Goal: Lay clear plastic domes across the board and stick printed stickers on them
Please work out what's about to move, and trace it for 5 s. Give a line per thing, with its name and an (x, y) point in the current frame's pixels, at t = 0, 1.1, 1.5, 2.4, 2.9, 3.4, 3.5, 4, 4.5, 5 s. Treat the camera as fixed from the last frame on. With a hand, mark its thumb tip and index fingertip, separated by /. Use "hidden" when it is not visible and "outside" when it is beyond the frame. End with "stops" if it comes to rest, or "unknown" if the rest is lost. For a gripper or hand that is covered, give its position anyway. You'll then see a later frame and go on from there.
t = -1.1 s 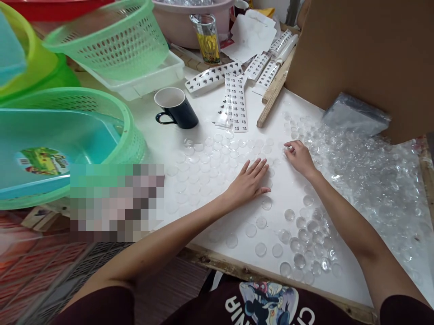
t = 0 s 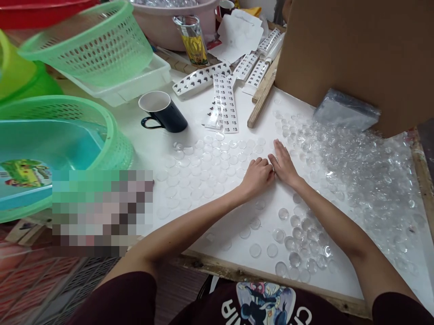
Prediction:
left hand: (272, 172)/(270, 177) (254, 203)/(255, 186) (254, 200)/(255, 184) (259, 219)/(266, 198) (267, 238)/(270, 214) (261, 240)/(264, 225) (260, 234)/(264, 220) (258, 208)/(265, 204) (271, 221)/(275, 218) (280, 220)/(286, 200)
right hand: (268, 154)/(270, 141) (284, 168)/(279, 162) (288, 165)/(285, 160) (285, 189)/(282, 185) (279, 218)/(272, 209) (285, 212)/(279, 205) (281, 214)/(276, 208) (268, 197)/(263, 193) (291, 187)/(289, 181) (300, 192)/(298, 187)

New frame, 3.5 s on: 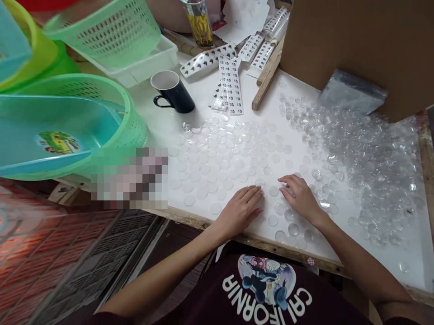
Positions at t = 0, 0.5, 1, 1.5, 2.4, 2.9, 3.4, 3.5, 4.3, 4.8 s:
left hand: (260, 206)/(264, 194) (259, 183)/(266, 181) (270, 195)/(275, 194) (280, 196)/(285, 178) (269, 193)/(276, 185) (267, 194)/(274, 186) (254, 196)/(259, 187) (247, 198)/(251, 188) (239, 211)/(245, 201) (252, 204)/(257, 196)
right hand: (280, 189)/(275, 183) (268, 174)/(264, 171) (290, 165)/(289, 160) (299, 170)/(297, 166) (285, 171)/(279, 164) (300, 166)/(294, 159) (290, 173)/(287, 170) (294, 171)/(292, 164) (274, 186)/(268, 182) (265, 205)/(261, 200)

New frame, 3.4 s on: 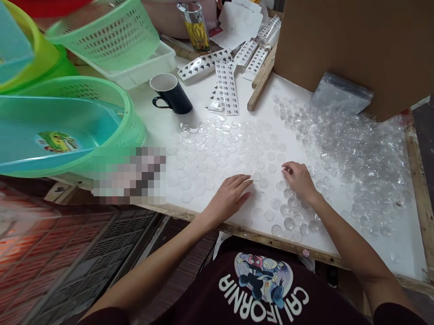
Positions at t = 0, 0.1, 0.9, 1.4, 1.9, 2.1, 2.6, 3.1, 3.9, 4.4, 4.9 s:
left hand: (250, 192)/(255, 183) (243, 194)/(247, 184) (236, 206)/(241, 197) (248, 199)/(253, 192) (223, 201)/(227, 195) (237, 216)/(240, 211) (249, 211)/(251, 209) (255, 211)/(257, 211) (277, 188)/(282, 181) (279, 179)/(284, 177) (274, 178)/(279, 175)
right hand: (284, 170)/(281, 167) (288, 168)/(286, 162) (269, 182)/(263, 178) (261, 201)/(257, 197) (268, 189)/(261, 185) (268, 196)/(263, 195) (276, 214)/(270, 212) (281, 213)/(276, 209) (291, 197)/(289, 190) (299, 181)/(296, 175) (294, 169)/(289, 164)

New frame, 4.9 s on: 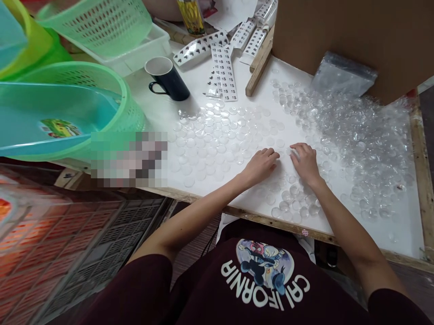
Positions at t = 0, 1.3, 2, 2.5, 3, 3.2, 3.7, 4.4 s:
left hand: (272, 163)/(278, 160) (269, 168)/(277, 166) (274, 193)/(276, 189) (261, 196)/(265, 190) (268, 203)/(272, 199) (265, 198)/(268, 196) (269, 211)/(273, 208) (270, 208)/(269, 205)
right hand: (292, 155)/(288, 149) (283, 180)/(278, 178) (290, 172)/(286, 169) (290, 179)/(286, 177) (290, 196)/(286, 190) (296, 192)/(293, 187) (284, 213)/(278, 210) (290, 203)/(285, 201)

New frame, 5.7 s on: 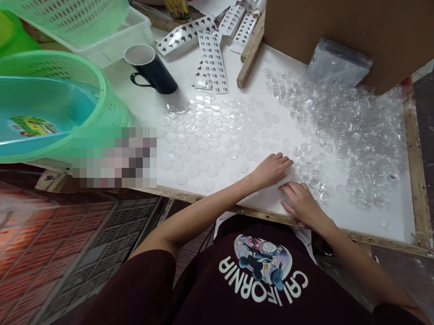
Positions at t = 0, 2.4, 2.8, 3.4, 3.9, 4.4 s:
left hand: (284, 173)/(290, 168) (278, 168)/(284, 166) (279, 170)/(284, 166) (276, 166)/(280, 166) (277, 167)/(281, 166) (268, 164)/(275, 163)

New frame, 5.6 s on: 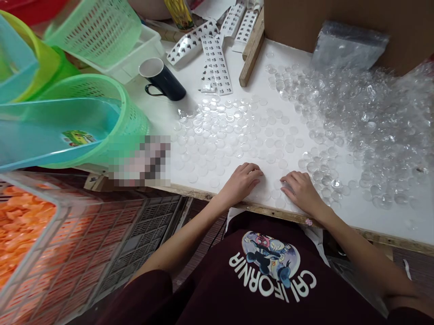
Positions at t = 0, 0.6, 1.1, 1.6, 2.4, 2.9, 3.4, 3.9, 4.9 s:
left hand: (256, 178)/(263, 176) (211, 168)/(211, 159) (192, 168)/(194, 163) (194, 168)/(196, 164) (297, 192)/(304, 186) (272, 191)/(276, 186) (275, 188)/(281, 183) (264, 183)/(264, 185) (274, 184)/(280, 179)
right hand: (282, 186)/(280, 182) (265, 205)/(257, 182) (237, 198)/(230, 176) (236, 183)/(229, 161) (310, 192)/(304, 180) (304, 180)/(300, 171) (303, 180)/(298, 175) (290, 185)/(290, 188) (302, 198)/(297, 196)

